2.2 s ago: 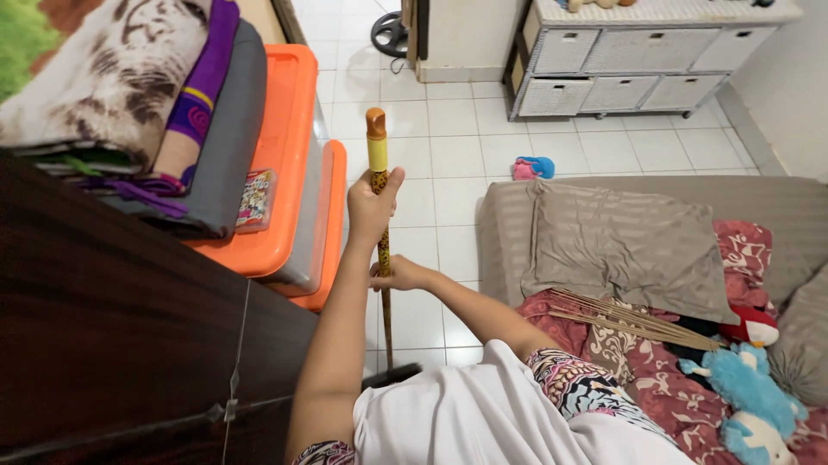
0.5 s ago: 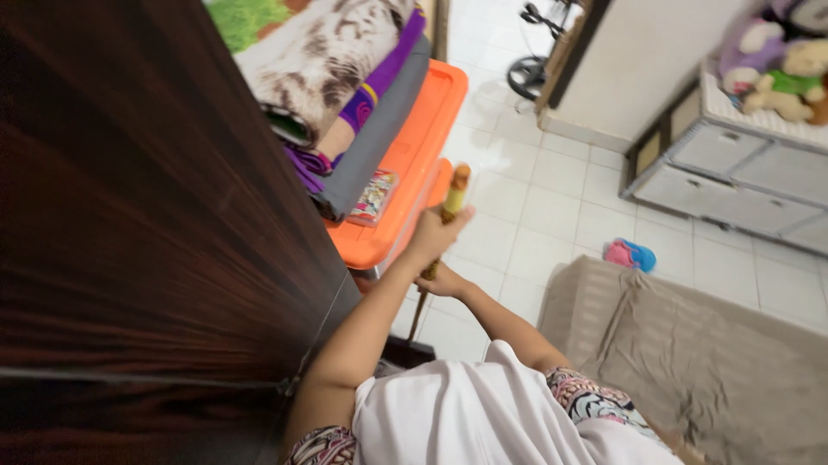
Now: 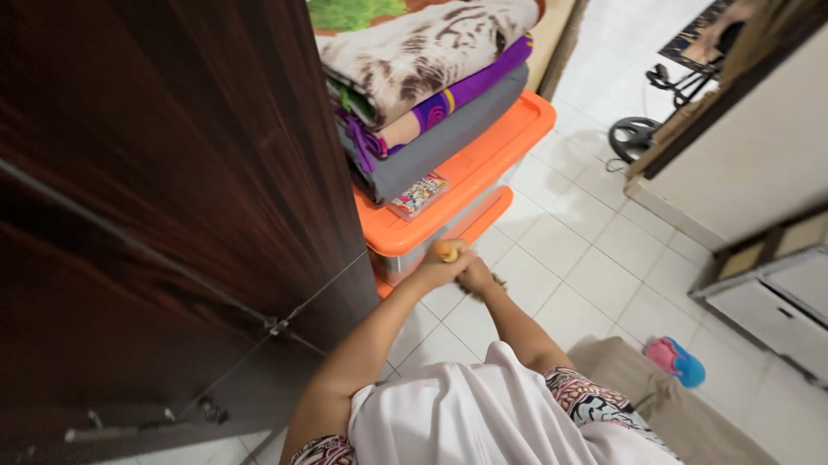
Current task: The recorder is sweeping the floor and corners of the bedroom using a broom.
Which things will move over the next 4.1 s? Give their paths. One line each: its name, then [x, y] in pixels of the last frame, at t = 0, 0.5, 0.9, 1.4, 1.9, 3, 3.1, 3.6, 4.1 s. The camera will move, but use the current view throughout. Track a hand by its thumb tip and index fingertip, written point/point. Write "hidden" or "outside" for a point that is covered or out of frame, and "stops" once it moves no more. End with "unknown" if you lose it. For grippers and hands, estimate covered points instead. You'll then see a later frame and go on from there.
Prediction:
broom with yellow leopard-print handle: [461, 266] [433, 302] [453, 304] [436, 300] [355, 395] [355, 389] [363, 397] [447, 342] [427, 353]
left hand: [474, 254]/[459, 263] [476, 235]/[464, 245] [497, 265]/[481, 273] [420, 298]/[416, 314] [410, 331]/[398, 341] [344, 363]/[335, 397] [396, 339]/[385, 356] [478, 325]/[463, 341] [416, 345]/[413, 376]
right hand: [448, 266]/[451, 255] [406, 321]/[415, 320] [428, 306]/[419, 289] [432, 300]/[437, 299] [331, 413]/[322, 402] [345, 396]/[362, 390] [342, 406]/[351, 402] [424, 345]/[412, 325] [414, 352]/[414, 348]

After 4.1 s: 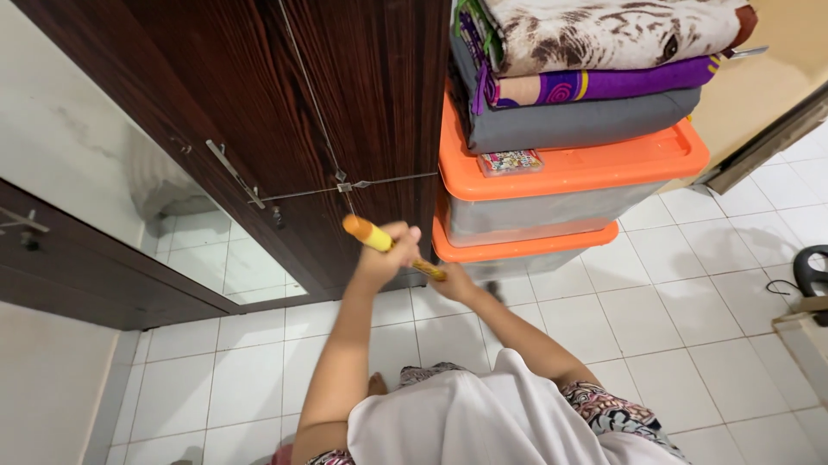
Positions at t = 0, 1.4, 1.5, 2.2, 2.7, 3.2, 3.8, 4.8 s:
broom with yellow leopard-print handle: [431, 270] [445, 267] [441, 275] [508, 264] [552, 240] [606, 247] [627, 277] [468, 445]
left hand: [417, 231]/[402, 253] [471, 213]/[457, 229] [501, 220]/[481, 232] [529, 245]/[512, 255] [566, 208]/[551, 212] [664, 203]/[642, 207] [700, 228]/[690, 235] outside
right hand: [426, 279]/[430, 277] [424, 285]/[434, 283] [413, 281]/[413, 275] [494, 270]/[494, 266] [540, 244]/[544, 251] [587, 254]/[584, 262] [605, 287]/[596, 301] [460, 444]/[450, 443]

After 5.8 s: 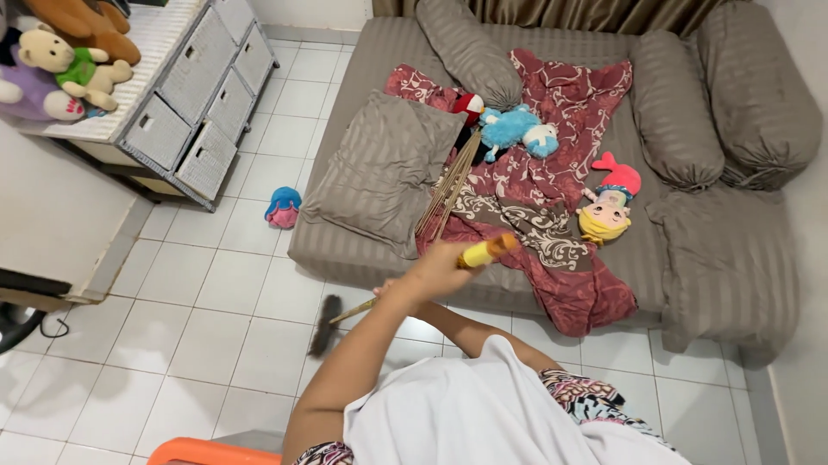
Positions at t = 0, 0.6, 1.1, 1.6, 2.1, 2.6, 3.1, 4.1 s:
broom with yellow leopard-print handle: [401, 289] [446, 279] [393, 280] [360, 273] [377, 267] [365, 278] [327, 272] [233, 253]
left hand: [485, 267]/[485, 258] [431, 240]/[423, 255] [411, 237]/[404, 250] [396, 243]/[394, 243] [352, 223]/[339, 241] [379, 235]/[382, 235] [387, 249]/[388, 239] [233, 215]/[234, 209]
right hand: [385, 291]/[379, 282] [446, 289]/[450, 289] [380, 279]/[375, 275] [336, 284]/[339, 273] [387, 278]/[385, 273] [340, 283]/[340, 280] [316, 287]/[308, 278] [239, 271]/[236, 268]

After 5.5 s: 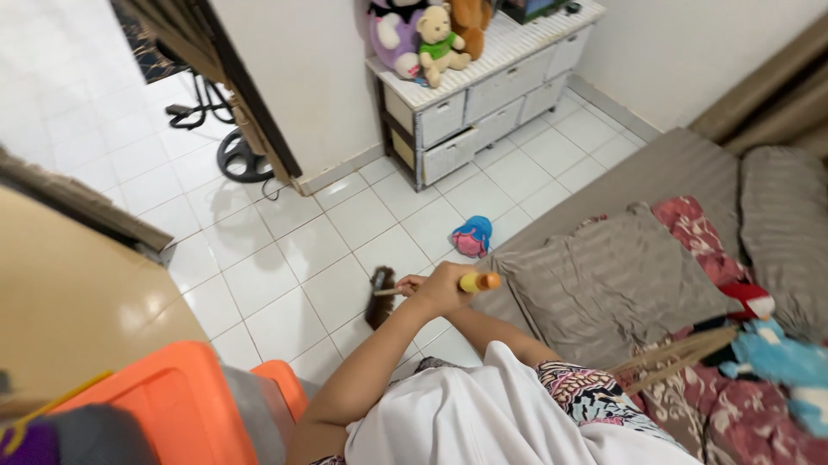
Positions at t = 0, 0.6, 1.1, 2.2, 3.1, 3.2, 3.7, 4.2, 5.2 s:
broom with yellow leopard-print handle: [420, 288] [350, 357] outside outside [316, 382] [311, 384] [383, 431] [352, 347] [365, 393]
left hand: [476, 284]/[471, 280] [358, 345]/[333, 341] [294, 424]/[298, 442] outside [317, 377]/[327, 394] [312, 395]/[325, 417] [315, 367]/[322, 385] [338, 307]/[348, 329] [327, 331]/[335, 356]
right hand: [400, 288]/[396, 286] [350, 382]/[355, 374] outside outside [313, 376]/[306, 380] [308, 387]/[303, 386] [393, 464]/outside [346, 363]/[329, 366] [368, 425]/[357, 429]

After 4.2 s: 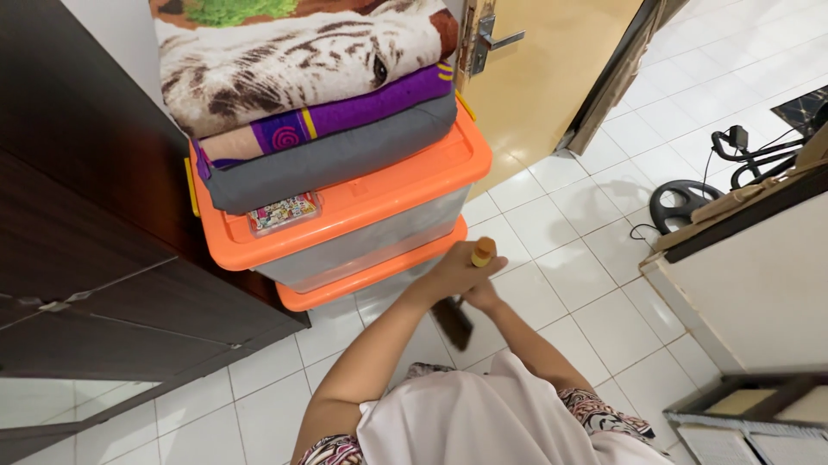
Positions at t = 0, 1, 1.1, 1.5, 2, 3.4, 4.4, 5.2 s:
broom with yellow leopard-print handle: [466, 284] [426, 289] [449, 278] [498, 242] [510, 199] [639, 290] [790, 384] outside
left hand: [505, 263]/[483, 272] [483, 251]/[460, 258] [497, 247]/[475, 255] [525, 228]/[503, 234] [536, 152]/[528, 149] [741, 349]/[743, 332] [734, 365]/[736, 360] outside
right hand: [453, 284]/[452, 269] [401, 295]/[400, 286] [429, 279]/[429, 272] [480, 241]/[483, 234] [498, 212]/[504, 216] [612, 274]/[612, 273] outside outside

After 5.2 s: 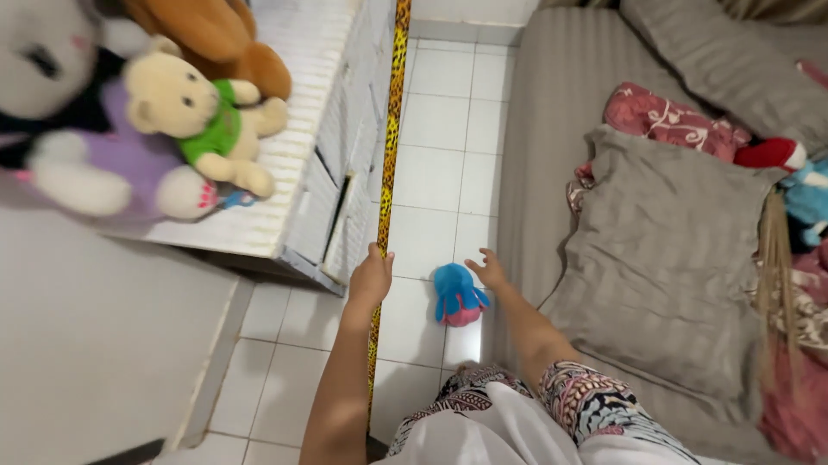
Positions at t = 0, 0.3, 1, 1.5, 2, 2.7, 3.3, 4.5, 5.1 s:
broom with yellow leopard-print handle: [384, 220] [403, 229] [407, 221] [445, 137] outside outside outside outside outside
blue and pink plush octopus: [457, 294] [457, 294] [448, 289] [523, 227] outside [808, 84] [808, 84] hidden hidden
left hand: [391, 255]/[376, 251] [406, 247]/[395, 247] [409, 247]/[397, 245] [442, 186]/[425, 182] [536, 23]/[507, 26] outside outside outside outside
right hand: [465, 261]/[482, 248] [452, 269]/[466, 254] [454, 277]/[456, 274] [535, 223]/[539, 228] [785, 71]/[785, 77] outside outside outside outside

